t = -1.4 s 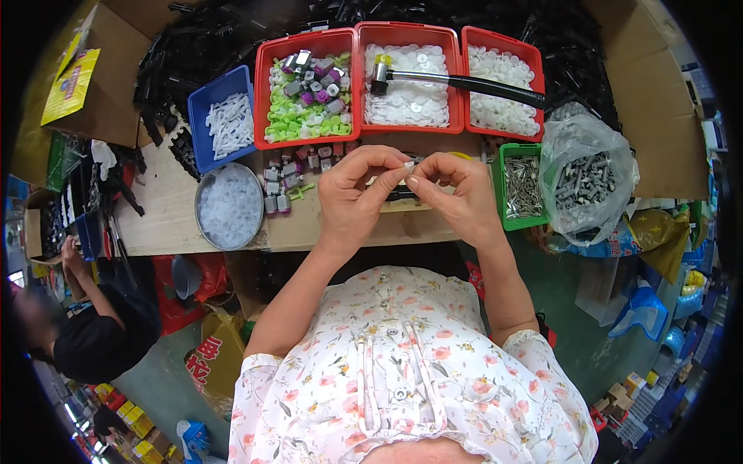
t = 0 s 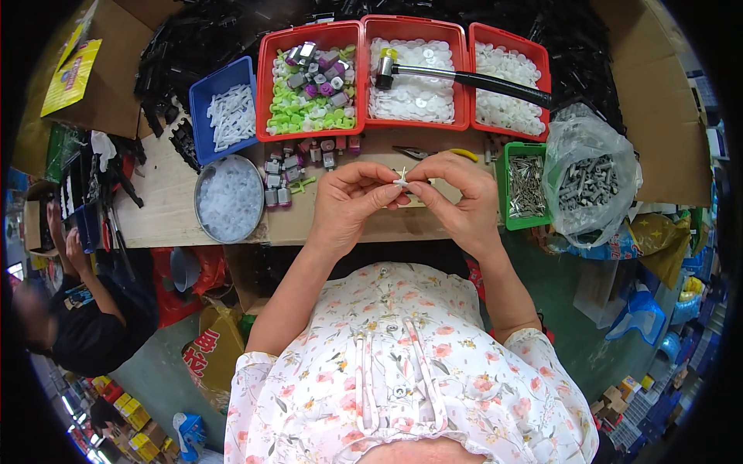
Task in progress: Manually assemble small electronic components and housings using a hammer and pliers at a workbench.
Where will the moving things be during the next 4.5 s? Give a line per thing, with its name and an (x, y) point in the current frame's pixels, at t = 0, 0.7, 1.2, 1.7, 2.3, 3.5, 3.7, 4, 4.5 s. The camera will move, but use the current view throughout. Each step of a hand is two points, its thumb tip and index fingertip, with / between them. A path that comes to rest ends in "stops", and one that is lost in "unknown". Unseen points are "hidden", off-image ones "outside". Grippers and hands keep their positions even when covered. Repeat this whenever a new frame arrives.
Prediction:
small pale green plastic cross piece: (402, 180) (394, 192) (373, 188) (373, 188) (374, 188) hidden hidden hidden hidden
small white plastic gear: hidden hidden hidden hidden hidden hidden hidden (500, 120) (462, 166)
thin metal pin: hidden hidden hidden hidden hidden hidden (529, 184) (535, 175) (473, 164)
left hand: (392, 189)/(393, 174) (393, 202)/(390, 175) (372, 212)/(371, 198) (372, 216)/(379, 200) (372, 216)/(380, 199) (482, 122)/(487, 118) (485, 117)/(484, 116) (499, 125)/(493, 121) (452, 165)/(469, 165)
right hand: (411, 189)/(412, 177) (406, 196)/(405, 185) (393, 196)/(392, 188) (391, 197)/(388, 189) (395, 202)/(384, 185) (528, 183)/(531, 178) (532, 186)/(535, 183) (534, 180)/(537, 174) (475, 171)/(481, 162)

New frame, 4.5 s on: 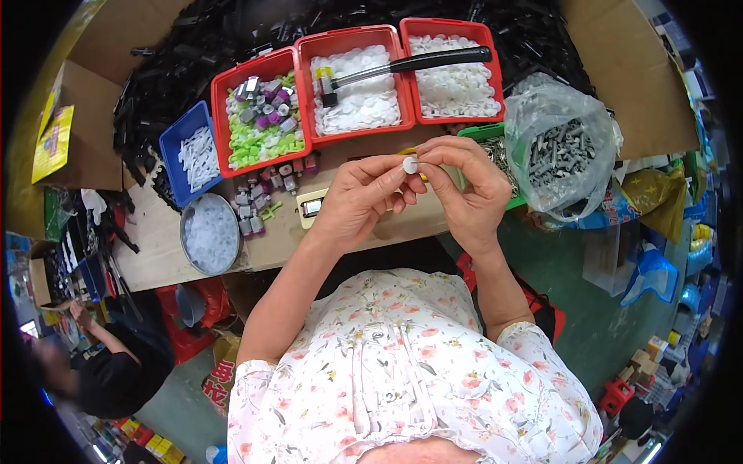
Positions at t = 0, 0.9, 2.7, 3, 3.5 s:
small white plastic gear: (410, 165) (396, 184) (347, 203) (347, 203) hidden
thin metal pin: (418, 161) (401, 185) (354, 202) (354, 202) hidden
left hand: (398, 166)/(418, 162) (387, 191)/(393, 176) (350, 226)/(348, 207) stops
right hand: (422, 167)/(425, 157) (401, 190)/(399, 182) (366, 204)/(359, 195) (366, 199)/(356, 188) (373, 213)/(352, 195)

